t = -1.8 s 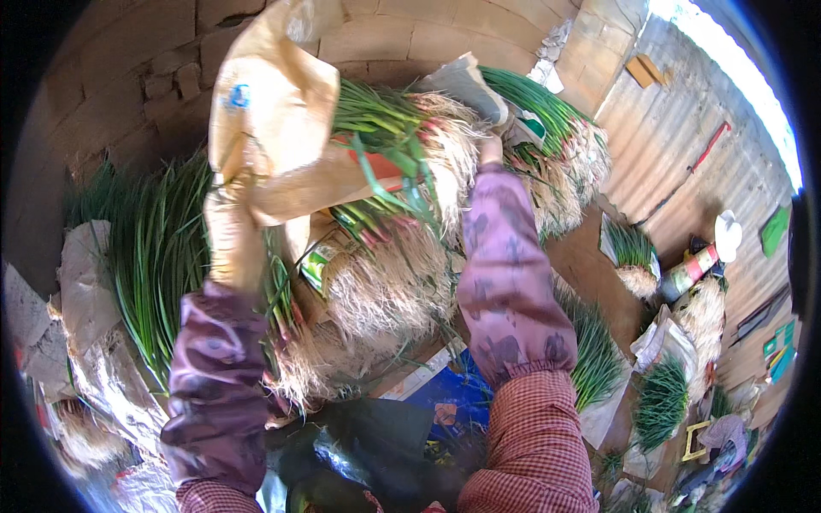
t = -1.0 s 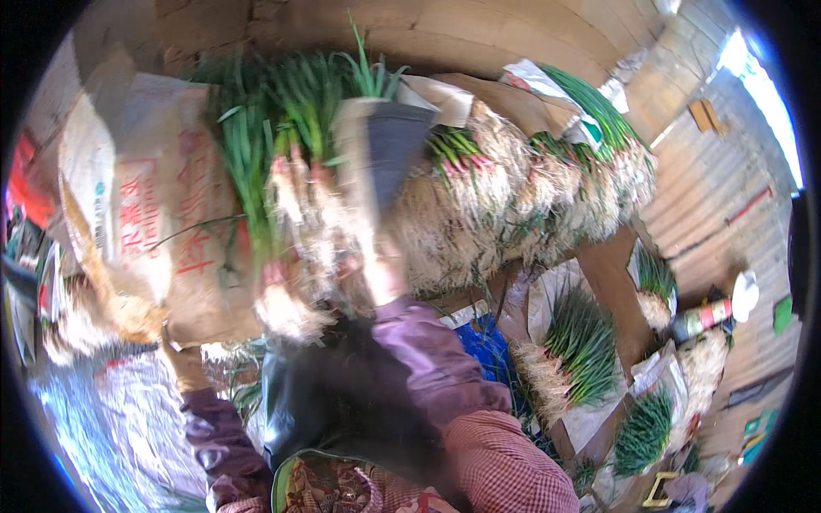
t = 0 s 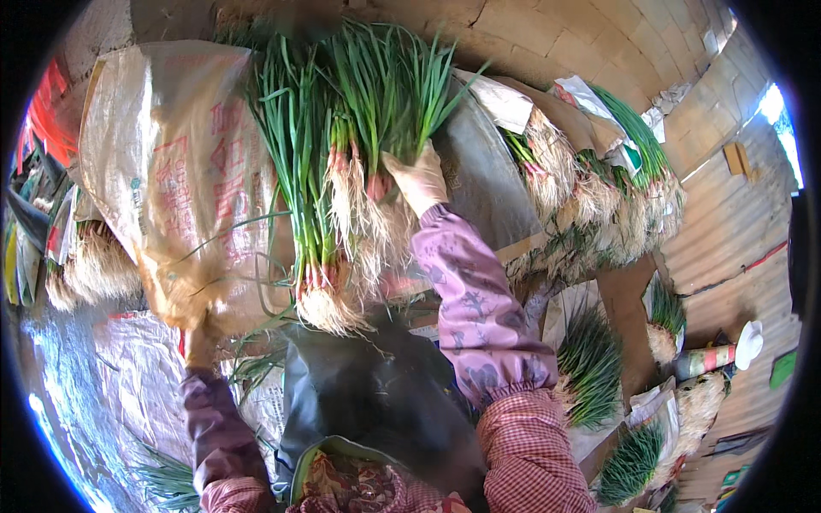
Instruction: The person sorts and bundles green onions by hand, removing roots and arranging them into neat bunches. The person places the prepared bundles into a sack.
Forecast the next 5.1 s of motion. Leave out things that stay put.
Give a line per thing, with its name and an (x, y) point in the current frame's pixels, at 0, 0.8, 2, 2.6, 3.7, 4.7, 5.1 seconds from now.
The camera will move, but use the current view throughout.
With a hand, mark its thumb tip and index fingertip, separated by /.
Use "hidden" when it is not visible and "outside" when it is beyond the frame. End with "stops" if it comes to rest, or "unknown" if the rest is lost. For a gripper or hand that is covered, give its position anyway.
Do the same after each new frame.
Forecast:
tan woven sack with red print: (190, 180) (166, 260) stops
large pile of green onions: (353, 160) (379, 141) (368, 190) (359, 186) (366, 190) stops
bunch of thick green onions: hidden hidden hidden hidden (333, 275) (285, 297) (315, 281)
left hand: (214, 318)/(219, 311) (378, 147)/(355, 145) (341, 178)/(351, 144) (337, 151)/(336, 117) (343, 325)/(357, 343) (301, 379)/(325, 375) (328, 325)/(344, 319)
right hand: (393, 157)/(432, 149) (406, 155)/(419, 165) (403, 175)/(418, 142) (423, 167)/(432, 146) (333, 285)/(336, 280) (393, 344)/(393, 340) (342, 293)/(347, 282)

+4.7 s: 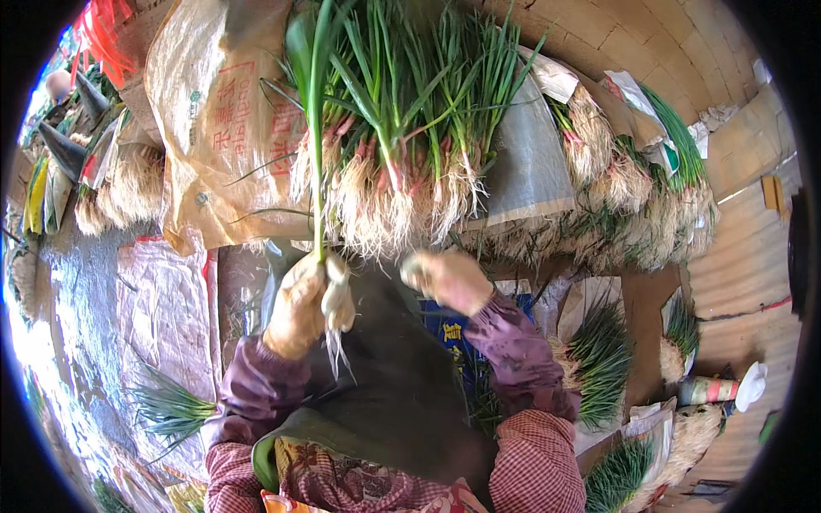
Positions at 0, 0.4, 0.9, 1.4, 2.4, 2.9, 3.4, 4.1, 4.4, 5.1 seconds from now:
bunch of thick green onions: (317, 192) (343, 197) (328, 199) (314, 184) (302, 191) (301, 191) (296, 190) (350, 198) (340, 196) (333, 209)
left hand: (317, 274)/(341, 277) (350, 239)/(366, 238) (330, 244)/(351, 265) (369, 235)/(390, 237) (339, 230)/(355, 237) (357, 223)/(369, 218) (339, 224)/(357, 228) (393, 241)/(402, 248) (381, 235)/(392, 240) (370, 247)/(383, 256)
right hand: (409, 275)/(409, 272) (367, 213)/(374, 204) (404, 220)/(401, 222) (409, 117)/(421, 118) (429, 234)/(427, 242) (443, 150)/(437, 155) (420, 244)/(431, 254) (413, 212)/(419, 208) (402, 206)/(407, 197) (423, 286)/(425, 278)

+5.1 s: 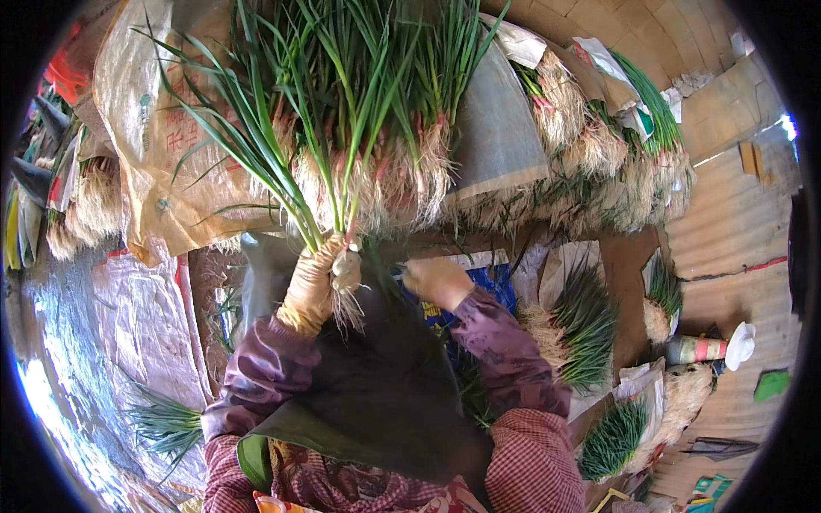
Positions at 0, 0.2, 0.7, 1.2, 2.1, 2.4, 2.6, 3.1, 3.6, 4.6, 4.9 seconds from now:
bunch of thick green onions: (295, 199) (317, 202) (284, 182) (342, 174) (342, 201) (336, 208) (319, 199) (307, 197) (316, 176) (304, 197) (303, 203)
small bunch of thin green onions: (349, 173) (390, 175) (601, 52) (503, 137) (427, 212) (430, 202) (604, 133) (539, 76) (534, 89) stops
single green onion: hidden hidden hidden hidden hidden hidden hidden hidden (408, 133) (379, 169) (378, 189)
left hand: (337, 236)/(352, 243) (369, 256)/(379, 263) (359, 232)/(374, 236) (418, 221)/(427, 217) (406, 272)/(413, 276) (398, 274)/(407, 279) (393, 259)/(408, 251) (372, 260)/(387, 264) (380, 242)/(395, 244) (357, 245)/(377, 252) (353, 252)/(369, 267)
right hand: (399, 269)/(400, 260) (366, 221)/(359, 217) (585, 49)/(575, 56) (470, 162)/(462, 163) (440, 192)/(407, 199) (440, 184)/(398, 180) (623, 99)/(593, 82) (517, 91)/(520, 93) (438, 91)/(448, 101) (372, 216)/(359, 224) (416, 208)/(409, 203)

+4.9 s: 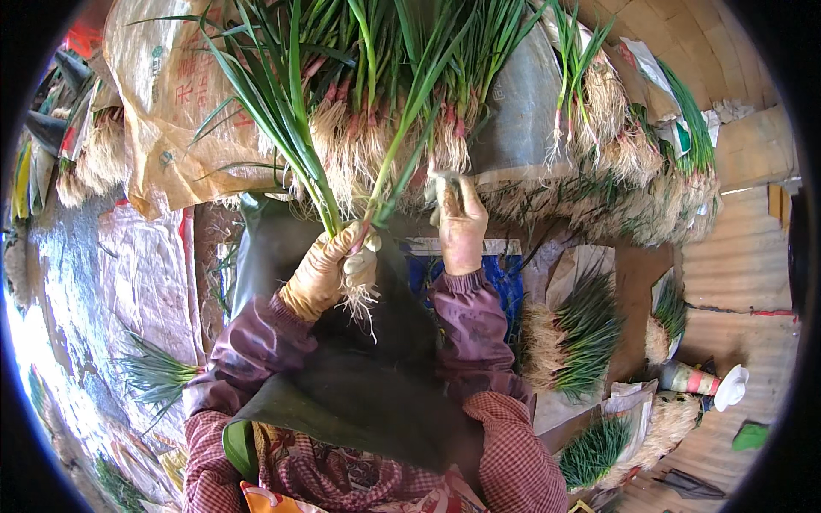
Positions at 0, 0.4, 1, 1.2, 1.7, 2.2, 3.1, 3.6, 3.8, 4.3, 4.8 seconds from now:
bunch of thick green onions: (305, 167) (309, 176) (307, 145) (318, 164) (325, 150) (309, 163) (264, 170) (262, 181) (233, 214) (251, 178) (261, 199)
single green onion: (390, 160) (418, 163) (603, 90) (589, 80) (589, 80) (589, 80) (589, 80) (589, 80) hidden hidden hidden
left hand: (353, 226)/(369, 244) (358, 250)/(354, 277) (378, 225)/(393, 234) (384, 229)/(400, 233) (373, 203)/(386, 221) (354, 220)/(365, 247) (342, 196)/(359, 201) (325, 205)/(345, 223) (308, 232)/(335, 251) (326, 201)/(338, 188) (317, 228)/(344, 238)
right hand: (430, 185)/(423, 178) (417, 243)/(419, 235) (595, 85)/(586, 86) (475, 89)/(496, 93) (395, 169)/(395, 175) (388, 181)/(371, 187) (357, 143)/(363, 146) (342, 179)/(342, 183) (404, 196)/(409, 197) (358, 102)/(367, 107) (417, 178)/(416, 187)

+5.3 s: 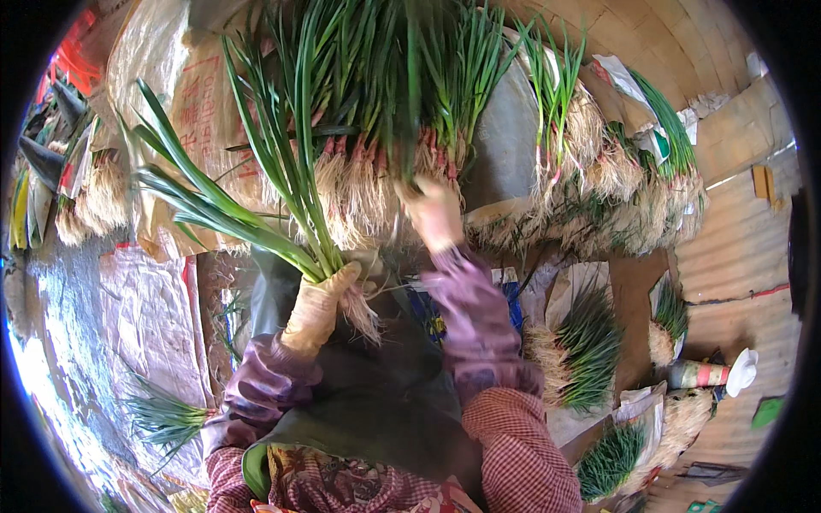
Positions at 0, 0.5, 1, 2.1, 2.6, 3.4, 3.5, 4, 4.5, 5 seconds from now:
bunch of thick green onions: (289, 231) (334, 225) (183, 255) (248, 302) (277, 259) (322, 326) (340, 332) (328, 335) (271, 359) (197, 193)
single green onion: hidden hidden hidden hidden (400, 311) (497, 335) (439, 322) (401, 321) hidden hidden
left hand: (362, 265)/(371, 258) (387, 272)/(387, 277) (234, 317)/(265, 313) (276, 343)/(291, 350) (277, 278)/(290, 278) (369, 365)/(382, 355) (401, 378)/(404, 378) (361, 371)/(368, 379) (243, 403)/(267, 416) (232, 194)/(250, 192)
right hand: (401, 193)/(408, 187) (390, 236)/(400, 238) (406, 266)/(419, 268) (444, 269)/(448, 272) (414, 331)/(419, 329) (477, 353)/(467, 355) (428, 345)/(427, 345) (454, 328)/(463, 319) (436, 323)/(438, 319) (452, 162)/(456, 164)

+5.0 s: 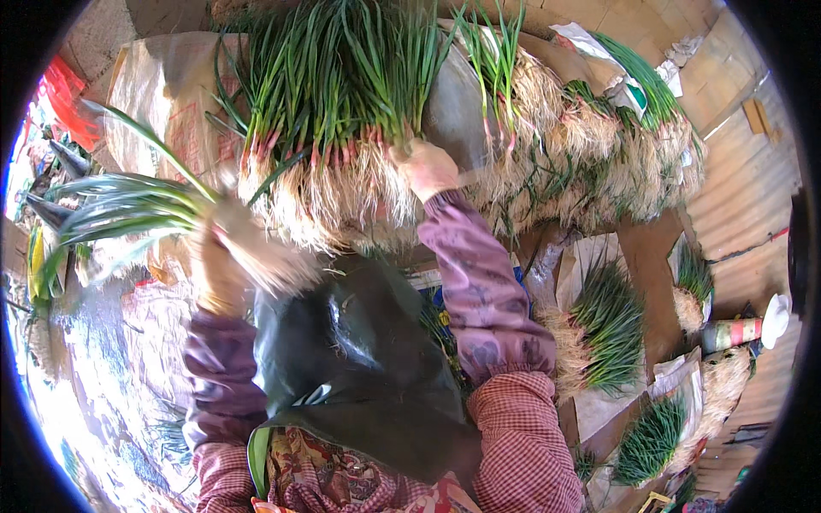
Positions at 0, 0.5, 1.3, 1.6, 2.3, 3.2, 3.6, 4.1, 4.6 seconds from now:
bunch of thick green onions: (180, 212) (278, 225) (271, 238) (254, 236) (269, 245) (242, 250) (215, 233) (263, 221) (269, 225)
single green onion: hidden hidden hidden hidden hidden hidden (371, 117) (371, 117) (359, 150)
left hand: (206, 209)/(221, 206) (342, 247)/(355, 249) (304, 278)/(322, 293) (276, 279)/(282, 294) (292, 284)/(304, 299) (258, 291)/(263, 307) (240, 255)/(248, 250) (319, 254)/(333, 251) (328, 248)/(342, 240)
right hand: (403, 154)/(410, 155) (365, 208)/(366, 216) (421, 221)/(415, 229) (377, 252)/(373, 234) (326, 269)/(333, 263) (370, 208)/(364, 217) (406, 206)/(415, 213) (403, 181)/(413, 183) (363, 226)/(380, 228)

